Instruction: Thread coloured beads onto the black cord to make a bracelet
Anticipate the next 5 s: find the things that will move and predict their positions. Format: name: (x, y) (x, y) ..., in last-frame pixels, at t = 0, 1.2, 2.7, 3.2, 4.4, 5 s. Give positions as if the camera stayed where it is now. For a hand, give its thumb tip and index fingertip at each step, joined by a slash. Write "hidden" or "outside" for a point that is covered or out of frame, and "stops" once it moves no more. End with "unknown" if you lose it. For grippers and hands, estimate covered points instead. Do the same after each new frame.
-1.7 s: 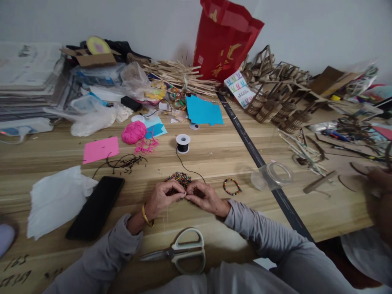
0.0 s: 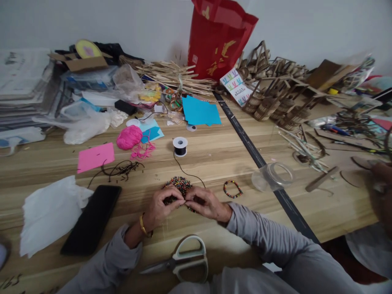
left hand: (186, 201)/(182, 204) (185, 201)/(183, 204) (184, 202)/(182, 206) (173, 207)/(173, 209) (178, 205)/(178, 210) (185, 202)/(184, 203)

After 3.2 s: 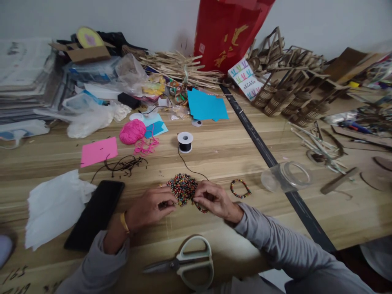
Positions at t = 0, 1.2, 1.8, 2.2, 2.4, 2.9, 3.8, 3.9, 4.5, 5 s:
black cord strung with coloured beads: (198, 207) (199, 209) (197, 204) (194, 203) stops
left hand: (178, 206)/(177, 207) (182, 204)/(182, 209) (190, 202)/(189, 203) (189, 204)/(188, 202) (190, 205)/(188, 203) (189, 204)/(188, 201) stops

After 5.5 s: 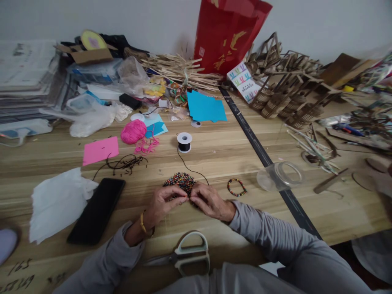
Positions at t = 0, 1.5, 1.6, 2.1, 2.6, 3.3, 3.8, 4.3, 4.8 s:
black cord strung with coloured beads: (190, 200) (190, 205) (190, 205) (191, 208) (192, 208) stops
right hand: (192, 200)/(193, 202) (192, 210)/(198, 210) (191, 211)/(195, 208) (189, 206)/(189, 205) (191, 204)/(189, 204) (193, 196)/(194, 198) (194, 197)/(194, 198) (191, 198)/(191, 197) (191, 198)/(191, 199)

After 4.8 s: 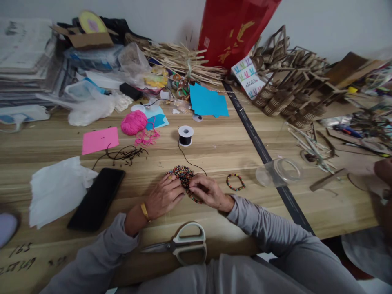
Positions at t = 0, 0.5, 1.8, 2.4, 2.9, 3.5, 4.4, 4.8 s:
right hand: (191, 189)/(191, 191) (191, 190)/(192, 191) (190, 192)/(191, 193) (189, 192)/(191, 194) (189, 191)/(190, 194) (188, 193)/(190, 195) (189, 194)/(190, 193) (188, 198)/(187, 194)

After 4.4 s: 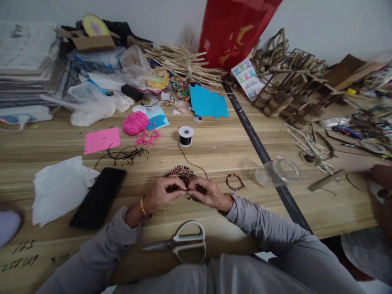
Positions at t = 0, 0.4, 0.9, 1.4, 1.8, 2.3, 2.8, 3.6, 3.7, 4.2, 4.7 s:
black cord strung with coloured beads: (190, 197) (189, 197) (189, 197) (190, 199) (191, 200) (193, 199) (193, 207) (194, 201) (192, 199) (186, 197) (187, 196)
left hand: (187, 192)/(186, 192) (188, 193)/(184, 194) (186, 191)/(183, 193) (186, 191)/(185, 192) (187, 192)/(185, 193) (179, 182)/(177, 186) (179, 181)/(177, 186) (178, 181)/(176, 186) (177, 181)/(176, 186) (185, 195)/(182, 193) (186, 196)/(182, 197)
right hand: (189, 193)/(190, 192) (188, 196)/(187, 193) (192, 199)/(197, 202) (188, 200)/(187, 192) (187, 196)/(187, 194) (190, 195)/(190, 194) (191, 205)/(192, 206) (191, 192)/(191, 194) (189, 196)/(188, 197) stops

